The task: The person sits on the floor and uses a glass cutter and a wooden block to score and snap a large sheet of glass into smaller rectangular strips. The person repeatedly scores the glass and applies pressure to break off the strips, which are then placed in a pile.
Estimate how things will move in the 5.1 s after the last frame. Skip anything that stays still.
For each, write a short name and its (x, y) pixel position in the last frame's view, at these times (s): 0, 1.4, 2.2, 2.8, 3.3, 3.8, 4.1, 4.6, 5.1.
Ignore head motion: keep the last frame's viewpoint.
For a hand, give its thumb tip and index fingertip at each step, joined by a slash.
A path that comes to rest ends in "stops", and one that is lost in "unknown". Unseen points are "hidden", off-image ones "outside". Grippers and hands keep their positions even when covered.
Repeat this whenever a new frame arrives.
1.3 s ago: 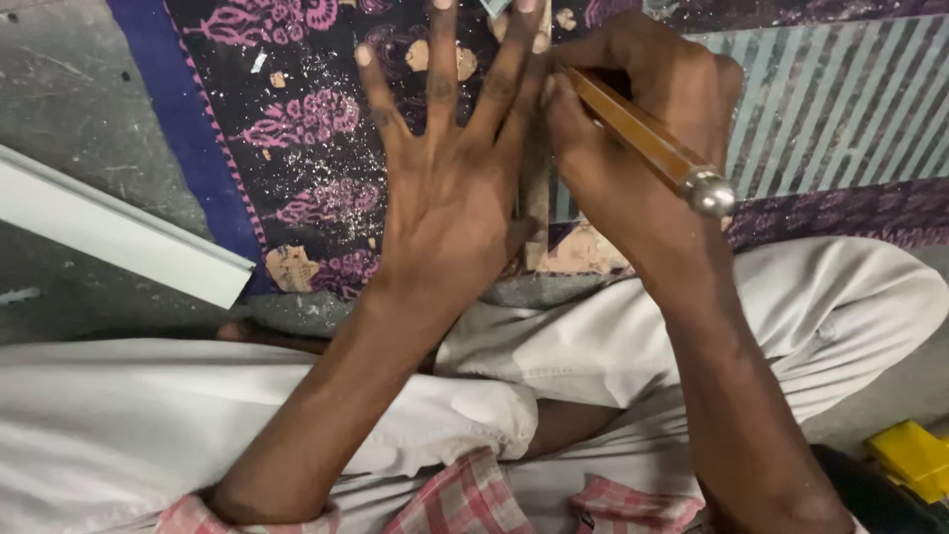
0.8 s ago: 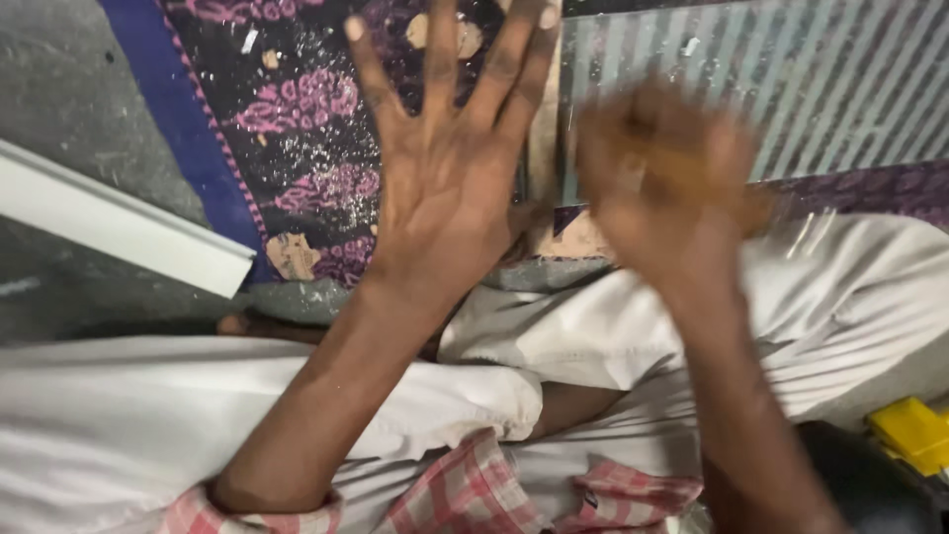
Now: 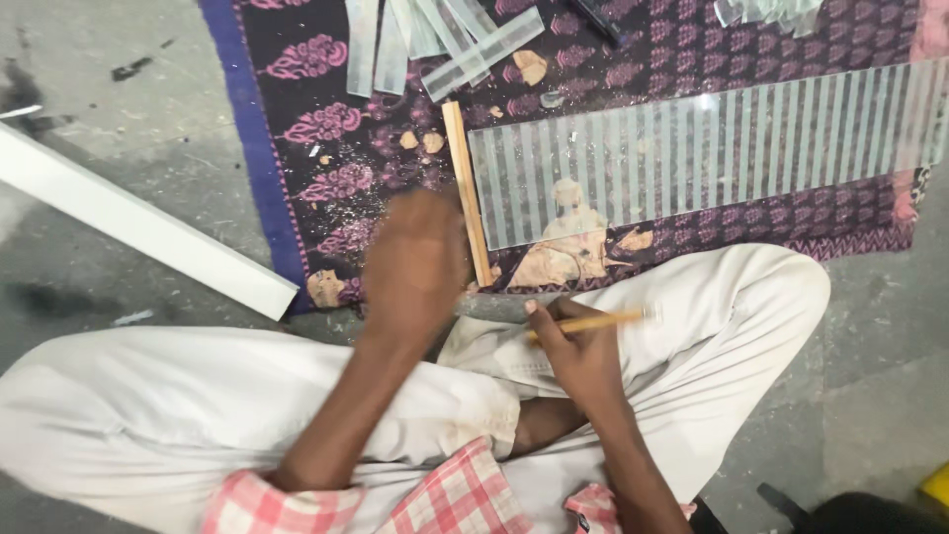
yellow-handled glass cutter: (590, 322) (520, 286) (520, 280) (514, 197) (509, 180) (485, 267) (474, 259) (493, 281) (493, 279)
long wooden block: (469, 193) (393, 193) stops
large striped glass sheet: (712, 153) (708, 142) (709, 147) (707, 147) (712, 143) (726, 149) (726, 149) (726, 149) (643, 146)
narrow glass strip: hidden hidden hidden hidden hidden (502, 127) (430, 110) (447, 20) (447, 20)
left hand: (451, 226)/(456, 191) (498, 188)/(496, 196) (504, 188)/(504, 196) (510, 185)/(510, 200) (510, 184)/(512, 199) (502, 178)/(501, 185) (438, 144)/(437, 148) (406, 89)/(387, 86) (449, 197)/(419, 165)
right hand: (533, 310)/(533, 320) (518, 317)/(509, 286) (521, 315)/(509, 284) (512, 258)/(509, 243) (518, 245)/(508, 225) (497, 279)/(481, 272) (497, 299)/(479, 282) (515, 307)/(505, 280) (922, 127)/(923, 112)

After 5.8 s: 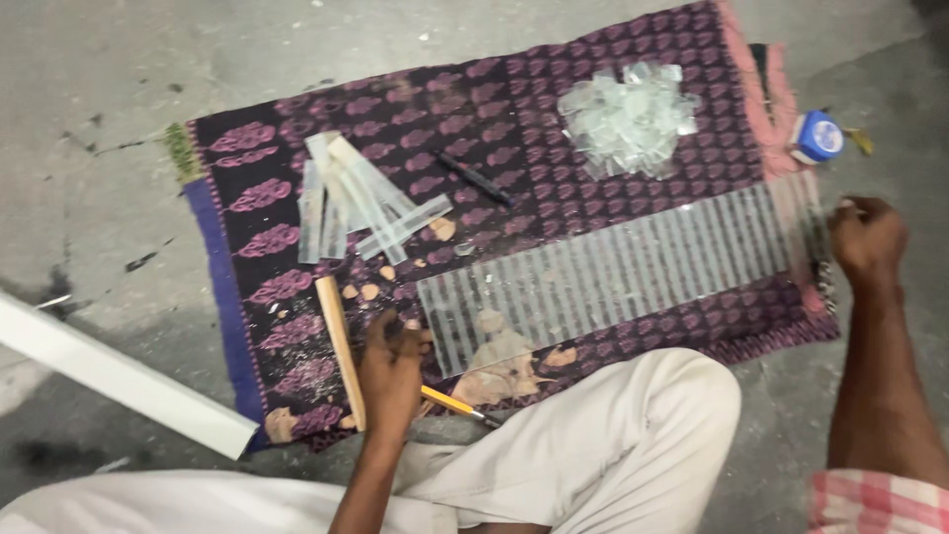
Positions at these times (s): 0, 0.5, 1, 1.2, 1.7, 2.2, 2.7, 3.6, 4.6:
yellow-handled glass cutter: (449, 402) (449, 402) (464, 391) (447, 402) (561, 299) (576, 263) stops
long wooden block: (342, 353) (342, 353) (348, 370) (342, 373) (346, 365) (395, 331) (393, 336) (383, 330) (384, 331)
large striped glass sheet: (623, 276) (626, 253) (633, 271) stops
left hand: (413, 325)/(397, 312) (374, 315)/(346, 299) (363, 320)/(339, 339) (355, 339)/(325, 331) (375, 347)/(354, 335) (399, 332)/(401, 321) (411, 350)/(384, 298) (404, 348)/(389, 297) (399, 388)/(394, 285)
right hand: (845, 203)/(848, 208) (778, 276)/(791, 278) (517, 406)/(527, 386) (500, 409)/(501, 390) (585, 331)/(587, 315) (427, 374)/(440, 331) (441, 360)/(437, 343) (415, 370)/(420, 340) (415, 376)/(420, 331)

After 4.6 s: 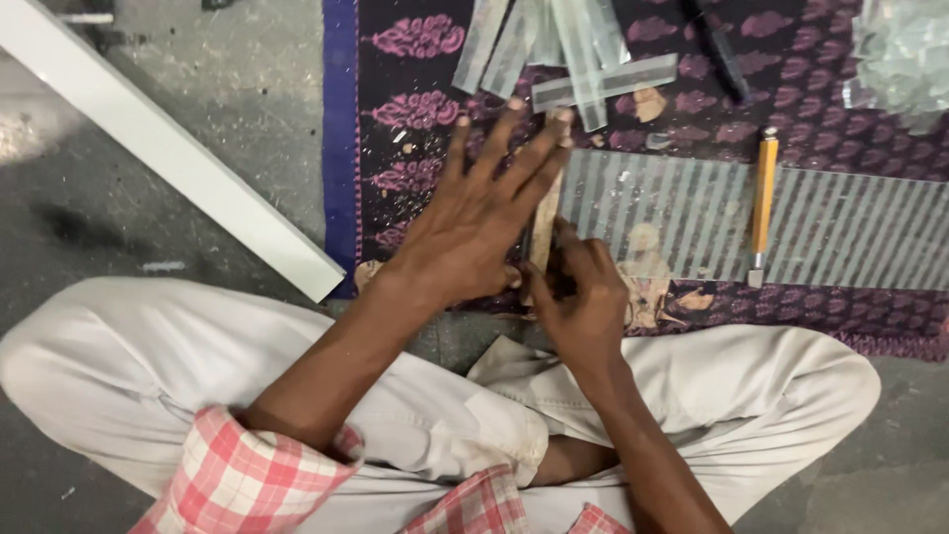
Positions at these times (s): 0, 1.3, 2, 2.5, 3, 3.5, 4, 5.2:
yellow-handled glass cutter: (764, 205) (774, 263) (605, 290) (624, 278) (631, 225) (642, 195) (631, 202) (582, 347)
left hand: (507, 275)/(559, 151) (527, 294)/(555, 167) (557, 249)/(562, 148) (542, 262)/(565, 145) (539, 289)/(557, 159) (541, 239)/(567, 150) (541, 290)/(564, 172) (535, 296)/(544, 164)
right hand: (530, 267)/(558, 218) (724, 245)/(741, 236) (577, 244)/(584, 213) (569, 235)/(570, 208) (580, 183)/(582, 156) (585, 162)/(585, 157) (586, 168)/(588, 168) (553, 313)/(561, 305)

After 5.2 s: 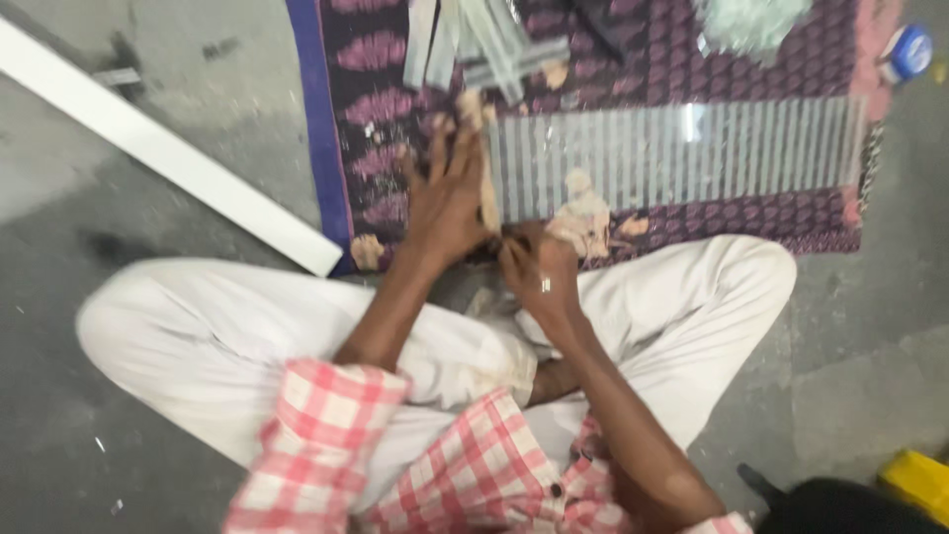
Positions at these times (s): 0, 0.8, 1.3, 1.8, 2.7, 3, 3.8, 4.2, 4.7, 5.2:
yellow-handled glass cutter: (534, 264) (543, 312) (521, 273) (533, 258) (521, 244) (518, 232) (519, 195) (510, 284) (528, 297) (660, 180)
long wooden block: (483, 171) (459, 172) (459, 172) (459, 172) (459, 172) (459, 172) (459, 172) (459, 172) (459, 172) (459, 180)
narrow glass strip: hidden hidden hidden hidden hidden hidden hidden (506, 124) (476, 25) (532, 38)
left hand: (493, 239)/(475, 132) (501, 181)/(491, 183) (514, 167)/(514, 172) (516, 162)/(515, 169) (517, 163)/(517, 168) (518, 160)/(520, 166) (521, 157)/(521, 164) (509, 144)/(508, 149) (492, 73)/(471, 78) (473, 168)/(445, 171)
right hand: (505, 240)/(510, 234) (542, 319)/(521, 303) (532, 295)/(517, 280) (542, 288)/(529, 270) (518, 275)/(509, 258) (519, 263)/(506, 244) (521, 248)/(513, 224) (537, 335)/(515, 318) (547, 357)/(528, 335) (689, 230)/(681, 202)

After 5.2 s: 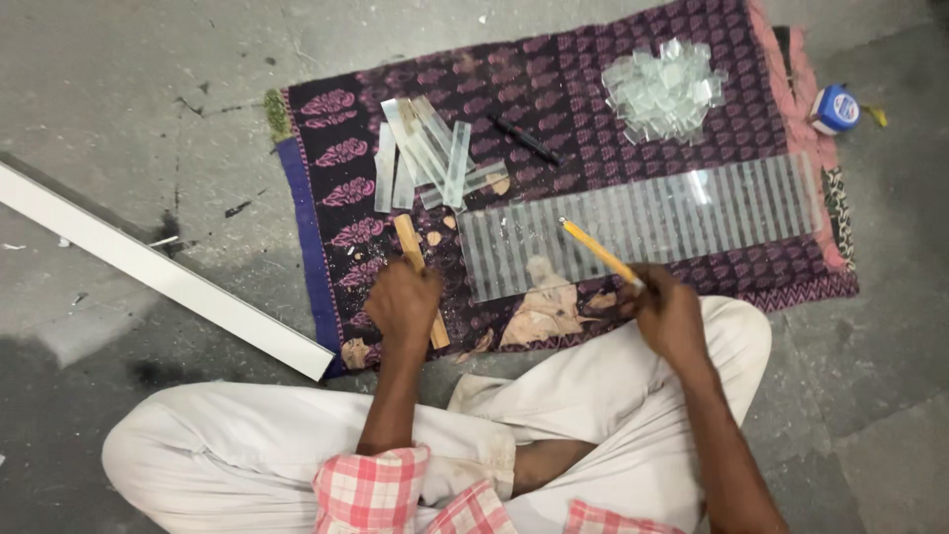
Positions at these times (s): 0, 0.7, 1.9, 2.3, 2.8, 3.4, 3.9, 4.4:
long wooden block: (421, 280) (484, 274) (456, 282) (484, 254) (477, 254) (474, 260) (472, 255) (466, 257)
left hand: (428, 269)/(408, 275) (466, 232)/(478, 213) (455, 273)/(432, 262) (476, 250)/(452, 224) (480, 278)/(456, 253) (490, 304)/(480, 223) (495, 310)/(468, 222) (488, 308)/(465, 225)
right hand: (640, 296)/(627, 272) (635, 282)/(622, 259) stops

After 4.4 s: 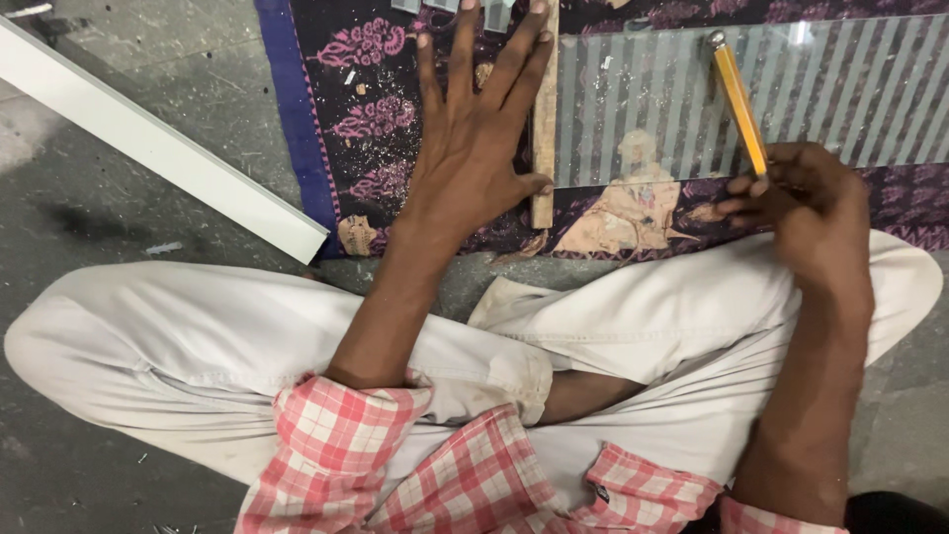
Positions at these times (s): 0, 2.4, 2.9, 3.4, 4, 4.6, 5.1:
yellow-handled glass cutter: (741, 113) (684, 133) (690, 141) (657, 121) (644, 118) (668, 73) (634, 165)
long wooden block: (544, 113) hidden hidden hidden (550, 119) (547, 130) (551, 132)
right hand: (764, 186)/(759, 153) (602, 97)/(605, 115) (600, 104)/(603, 119) (590, 83)/(590, 101) (584, 74)/(584, 53) (600, 62)/(592, 76) unknown

